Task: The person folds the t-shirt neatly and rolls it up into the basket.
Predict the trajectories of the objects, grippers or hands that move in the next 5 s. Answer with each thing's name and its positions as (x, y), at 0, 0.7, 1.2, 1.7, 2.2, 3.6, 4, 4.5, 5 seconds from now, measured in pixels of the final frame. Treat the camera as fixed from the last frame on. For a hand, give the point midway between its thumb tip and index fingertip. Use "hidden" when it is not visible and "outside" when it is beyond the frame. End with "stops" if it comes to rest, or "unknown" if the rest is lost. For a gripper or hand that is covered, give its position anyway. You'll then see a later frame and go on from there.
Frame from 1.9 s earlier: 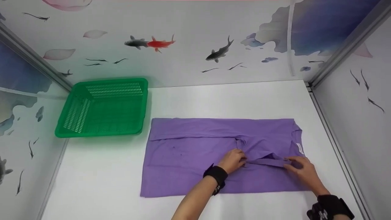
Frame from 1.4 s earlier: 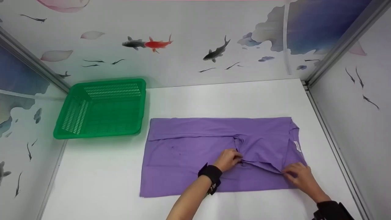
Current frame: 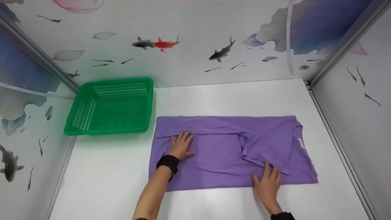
purple t-shirt: (231, 152) (224, 146) (218, 145) (217, 147) (219, 146) (221, 145) stops
left hand: (198, 145) (187, 149) (187, 164) (187, 149) (186, 160) (201, 182) (201, 183) (199, 202) outside
right hand: (264, 168) (245, 151) (248, 143) (236, 150) (236, 146) (235, 139) (240, 146) (254, 183) outside

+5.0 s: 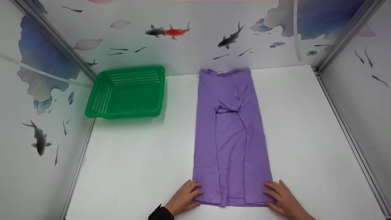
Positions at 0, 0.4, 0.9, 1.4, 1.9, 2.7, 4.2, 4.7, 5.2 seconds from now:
purple t-shirt: (230, 131) (231, 132) (231, 131) (232, 131) (231, 128) (232, 124) (231, 123) (230, 125) (232, 135)
left hand: (205, 198) (202, 195) (200, 192) (200, 189) (201, 171) (201, 151) (201, 171) (200, 172) (199, 182)
right hand: (265, 195) (274, 199) (278, 198) (279, 196) (280, 176) (270, 151) (272, 172) (272, 172) (280, 179)

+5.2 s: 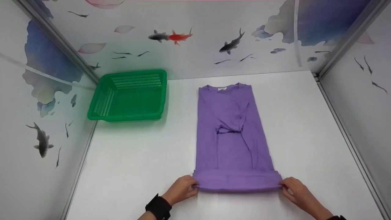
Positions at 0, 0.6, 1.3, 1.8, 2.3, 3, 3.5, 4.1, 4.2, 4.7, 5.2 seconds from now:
purple t-shirt: (232, 139) (231, 130) (231, 129) (231, 129) (231, 129) (231, 129) (231, 135) (230, 139) (230, 138) (229, 135) (229, 134)
left hand: (199, 186) (200, 153) (201, 146) (201, 145) (206, 165) (205, 167) (203, 173) (200, 170) (200, 164) (201, 143) (203, 140)
right hand: (281, 184) (276, 151) (270, 144) (269, 144) (269, 165) (270, 166) (273, 173) (278, 168) (277, 162) (269, 142) (264, 139)

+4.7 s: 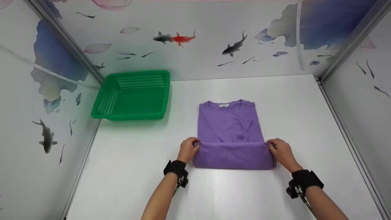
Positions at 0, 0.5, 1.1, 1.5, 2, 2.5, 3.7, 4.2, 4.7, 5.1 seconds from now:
purple t-shirt: (230, 136) (230, 135) (230, 135) (230, 135) (230, 135) (231, 150) (231, 144) stops
left hand: (202, 143) (205, 141) (204, 156) (203, 164) (204, 162) (201, 175) (202, 139) (203, 139) (203, 142) (207, 161)
right hand: (270, 144) (265, 141) (267, 156) (269, 166) (268, 164) (275, 178) (265, 139) (263, 139) (264, 145) (266, 163)

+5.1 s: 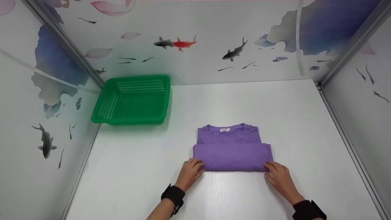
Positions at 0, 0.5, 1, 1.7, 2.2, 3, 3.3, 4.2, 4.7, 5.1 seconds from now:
purple t-shirt: (231, 149) (231, 149) (231, 152) (232, 153) (232, 147) (233, 145) (232, 145) (231, 145) (232, 143) (226, 135)
left hand: (207, 166) (205, 166) (204, 167) (204, 153) (205, 134) (206, 134) (204, 139) (207, 145) (206, 140) (198, 132)
right hand: (267, 169) (266, 167) (267, 167) (271, 154) (264, 134) (267, 134) (269, 142) (261, 146) (262, 143) (257, 136)

